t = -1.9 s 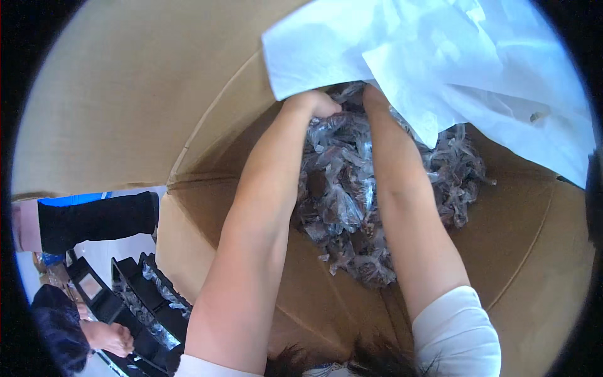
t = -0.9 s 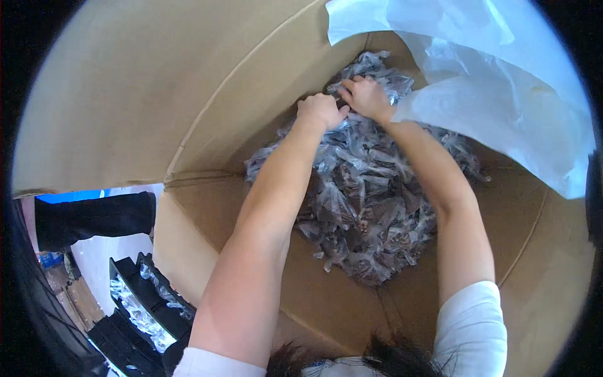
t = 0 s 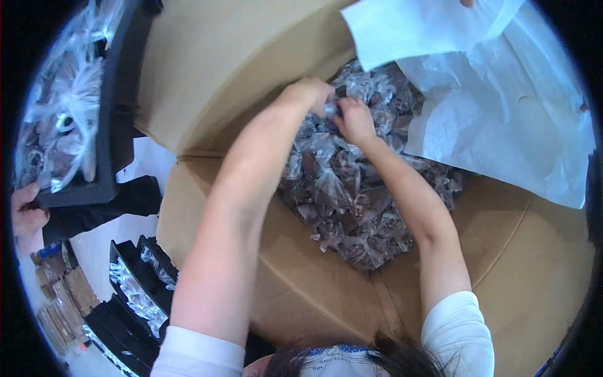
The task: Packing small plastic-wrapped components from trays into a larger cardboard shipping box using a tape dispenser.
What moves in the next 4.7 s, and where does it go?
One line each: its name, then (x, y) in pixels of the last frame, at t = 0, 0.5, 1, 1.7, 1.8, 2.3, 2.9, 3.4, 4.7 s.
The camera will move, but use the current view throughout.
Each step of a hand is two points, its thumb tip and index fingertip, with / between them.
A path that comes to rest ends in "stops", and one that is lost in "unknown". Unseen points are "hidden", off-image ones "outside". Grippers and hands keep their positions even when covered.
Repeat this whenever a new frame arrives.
left hand: (322, 111)/(328, 92) (319, 116)/(324, 87) (301, 111)/(310, 92) (352, 103)/(345, 88) (370, 98)/(367, 78) (385, 107)/(385, 84) (415, 132)/(408, 105) (374, 209)/(384, 185) (381, 258)/(382, 245)
right hand: (339, 111)/(342, 98) (343, 103)/(345, 86) (337, 92)/(333, 84) (373, 131)/(374, 107) (367, 141)/(373, 114) (394, 143)/(398, 138) (436, 143)/(449, 136) (391, 194)/(392, 162) (410, 223)/(407, 212)

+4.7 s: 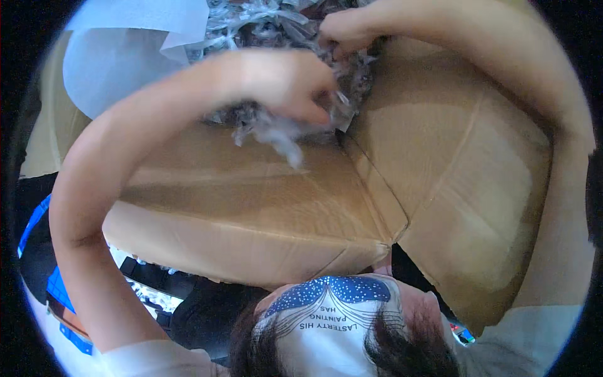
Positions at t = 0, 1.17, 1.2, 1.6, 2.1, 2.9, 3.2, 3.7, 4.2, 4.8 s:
plastic-wrapped brown component: hidden hidden hidden (320, 132) (345, 125) (329, 149) (338, 144) (338, 144) (344, 150) (338, 141)
left hand: (319, 119)/(315, 103) (309, 127)/(324, 119) (304, 125)/(323, 116) (248, 78)/(256, 67) (258, 49)/(261, 37) (244, 66)/(246, 55) (270, 62)/(272, 50) (294, 43)/(294, 32) (294, 59)/(298, 47) (280, 115)/(285, 109)
right hand: (348, 64)/(340, 55) (333, 51)/(325, 42) (336, 50)/(328, 41) (321, 121)/(310, 114) (325, 122)/(320, 113) (340, 159)/(336, 146) (334, 51)/(309, 34) (351, 53)/(347, 47) (336, 155)/(328, 141) (325, 142)/(339, 119)

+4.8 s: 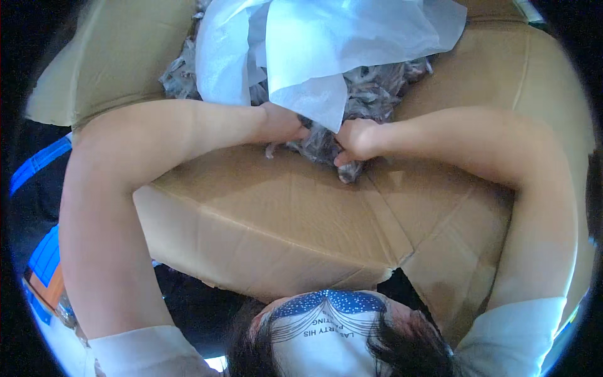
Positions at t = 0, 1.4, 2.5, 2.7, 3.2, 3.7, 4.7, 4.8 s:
white liner sheet: (316, 47) (270, 23) (373, 42) (348, 22) (308, 49) (381, 80) (296, 46) (296, 46)
plastic-wrapped brown component: hidden hidden hidden hidden hidden hidden (314, 92) (307, 130)
left hand: (295, 129)/(301, 124) (168, 74)/(165, 67) (127, 92)/(125, 81) (94, 136)/(91, 123) (108, 147)/(102, 126) (149, 122)/(141, 90) (252, 172)/(263, 136) (245, 161)/(254, 134)
right hand: (335, 166)/(351, 146) (355, 45)/(354, 38) (363, 179)/(361, 160) (347, 132)/(355, 98) (375, 97)/(385, 86) (358, 167)/(350, 151) (356, 90)/(344, 71) (326, 118)/(308, 105)

